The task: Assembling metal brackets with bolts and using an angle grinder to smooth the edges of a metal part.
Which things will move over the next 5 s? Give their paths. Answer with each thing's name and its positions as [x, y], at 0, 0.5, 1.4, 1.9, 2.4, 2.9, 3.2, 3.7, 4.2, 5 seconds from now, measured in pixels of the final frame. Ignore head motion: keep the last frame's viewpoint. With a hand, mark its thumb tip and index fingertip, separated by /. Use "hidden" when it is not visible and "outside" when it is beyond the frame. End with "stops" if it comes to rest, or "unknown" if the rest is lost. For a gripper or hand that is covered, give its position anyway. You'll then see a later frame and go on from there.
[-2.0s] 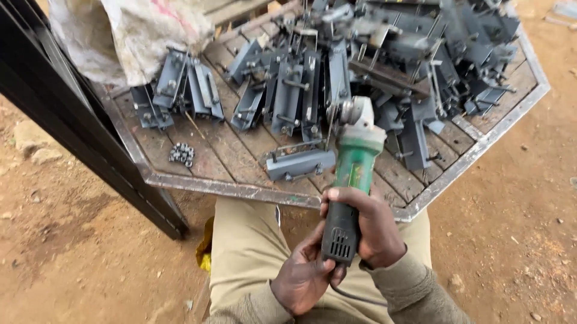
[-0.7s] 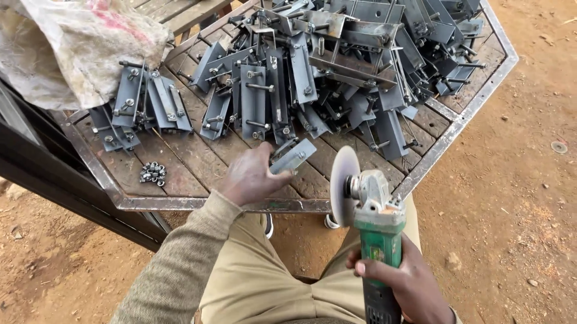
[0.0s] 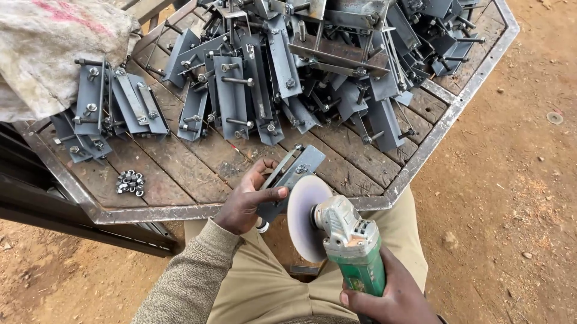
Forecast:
green angle grinder: [352, 248] [345, 249] [344, 255] [349, 261] [347, 258] [347, 256] [346, 255] [346, 256] [348, 253] [357, 257]
left hand: [287, 191]/[281, 169] [283, 200]/[285, 158] [282, 195]/[282, 154] [285, 198]/[283, 151] [285, 201]/[283, 154] stops
right hand: [340, 294]/[346, 242] [335, 296]/[343, 244] [337, 302]/[343, 240] [339, 309]/[349, 245] [338, 306]/[347, 241] [338, 305]/[348, 241] [338, 303]/[347, 241] [337, 304]/[346, 240] [340, 300]/[348, 240] [346, 300]/[359, 245]

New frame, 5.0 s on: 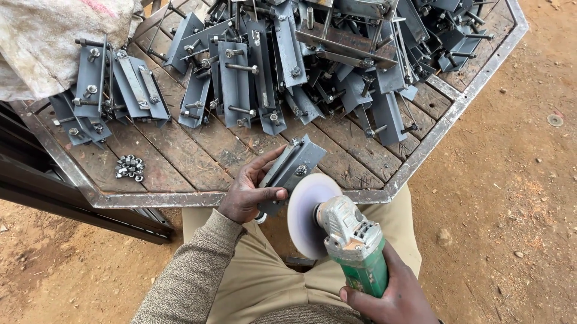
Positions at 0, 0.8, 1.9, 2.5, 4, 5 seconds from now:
green angle grinder: [354, 248] [372, 245] [383, 238] [373, 224] [374, 222] [366, 230]
gray metal angle bracket with bolts: [290, 172] [296, 176] [281, 180] [296, 190] [298, 201] [296, 205]
left hand: [284, 193]/[285, 148] [295, 183]/[291, 165] [279, 157]/[277, 154] [297, 164]/[295, 166] [300, 172]/[305, 171] [295, 167]/[310, 172]
right hand: [342, 290]/[357, 237] [359, 289]/[371, 240] [365, 277]/[381, 241] [361, 263]/[389, 249] [363, 259]/[392, 246] [365, 261]/[388, 238]

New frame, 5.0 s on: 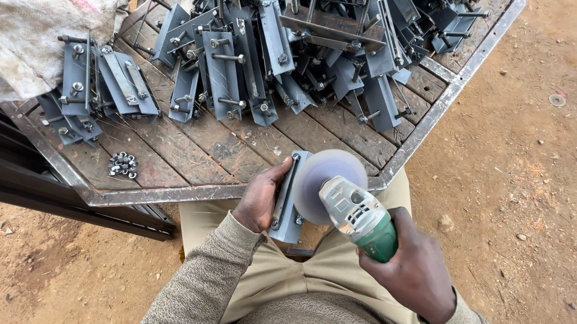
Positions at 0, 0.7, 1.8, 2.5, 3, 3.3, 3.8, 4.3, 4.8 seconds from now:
green angle grinder: [362, 219] [366, 214] [387, 199] [359, 192] [346, 199] [341, 201] [345, 202] [346, 203] [340, 205]
gray metal angle bracket with bolts: [292, 196] [293, 202] [289, 160] [284, 163] [279, 165] [271, 167] [276, 166] [277, 166] [272, 166]
left hand: [289, 159]/[305, 163] [292, 162]/[306, 171] [246, 165]/[264, 157] [248, 166]/[255, 159] [250, 166]/[261, 160] [255, 166]/[269, 161] stops
right hand: [362, 250]/[385, 226] [364, 245]/[389, 222] [373, 237]/[405, 224] [353, 225]/[381, 209] [344, 231]/[370, 211] [340, 233]/[363, 208] [344, 234]/[368, 213] [342, 236]/[367, 213] [339, 237]/[364, 211]

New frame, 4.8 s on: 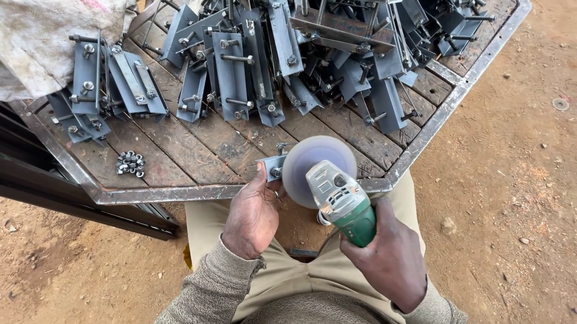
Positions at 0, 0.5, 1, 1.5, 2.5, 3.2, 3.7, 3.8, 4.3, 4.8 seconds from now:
green angle grinder: [345, 206] [375, 188] [369, 185] [369, 183] [383, 197] [402, 205] [401, 207] [403, 209] [391, 212] [360, 225]
gray metal angle bracket with bolts: [278, 167] [294, 163] [293, 165] [293, 165] [281, 162] [273, 147] [284, 166] [286, 166] [272, 177] [268, 178]
left hand: [262, 164]/[277, 161] [258, 168]/[266, 165] [257, 169]/[262, 165] [258, 171]/[261, 165] [237, 148]/[264, 149] [279, 153]/[269, 150] [290, 181]/[276, 141] [290, 181]/[277, 156] [283, 180]/[273, 166] [293, 184]/[289, 169]
right hand: [344, 239]/[369, 213] [368, 225]/[395, 210] [362, 219]/[392, 206] [361, 216]/[390, 199] [365, 236]/[391, 208] [380, 239]/[403, 216] [380, 241]/[400, 217] [382, 243]/[403, 214] [372, 251]/[390, 215] [353, 271]/[360, 213]

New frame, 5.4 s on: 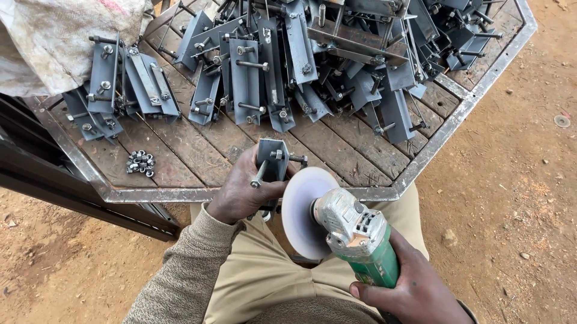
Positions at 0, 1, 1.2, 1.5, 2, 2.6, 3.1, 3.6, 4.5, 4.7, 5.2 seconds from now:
green angle grinder: [356, 238] [356, 238] [359, 232] [360, 230] [358, 240] [359, 247] [359, 243] [359, 239] [361, 250] [354, 254] [348, 253]
gray metal angle bracket with bolts: [270, 176] [268, 177] [267, 178] [267, 176] [265, 184] [258, 189] [265, 187] [264, 190] [245, 176] stops
left hand: [301, 185]/[289, 169] [297, 189]/[295, 179] [295, 190]/[294, 182] [297, 189]/[293, 182] [295, 197]/[292, 185] [291, 205]/[289, 196] [295, 200]/[294, 190] [286, 198]/[285, 180] [246, 175]/[245, 157] [241, 172]/[241, 154] [249, 176]/[247, 158]
right hand: [351, 287]/[357, 222] [351, 289]/[356, 220] [355, 283]/[359, 218] [356, 284]/[358, 222] [353, 294]/[354, 226] [352, 303]/[356, 236] [351, 297]/[357, 228] [352, 294]/[353, 232] [355, 305]/[361, 238] [350, 308]/[354, 241] [343, 307]/[348, 237]

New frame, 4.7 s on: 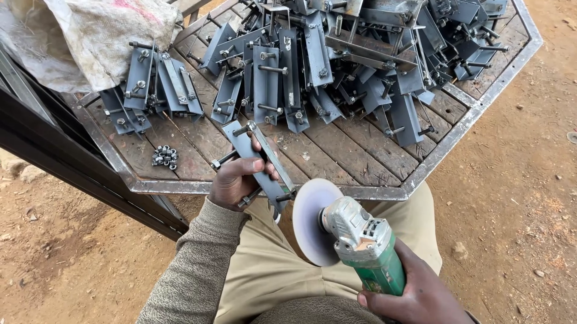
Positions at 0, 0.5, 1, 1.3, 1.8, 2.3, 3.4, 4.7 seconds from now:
green angle grinder: [363, 247] [358, 246] [363, 247] [359, 247] [358, 246] [366, 236] [368, 162] [316, 115]
gray metal angle bracket with bolts: [258, 166] [261, 168] [253, 161] [252, 161] [254, 162] [256, 160] [245, 147] [250, 151]
left hand: [259, 165]/[259, 148] [267, 169]/[265, 152] [253, 157]/[250, 142] [251, 158]/[250, 142] [252, 156]/[250, 143] [259, 130]/[256, 131] [260, 163]/[245, 149] [249, 145]/[231, 158]
right hand: [358, 297]/[364, 235] [352, 295]/[358, 231] [359, 299]/[363, 236] [357, 296]/[357, 237] [355, 295]/[354, 237] [360, 284]/[365, 227] [345, 195]/[345, 179] [298, 145]/[305, 128]

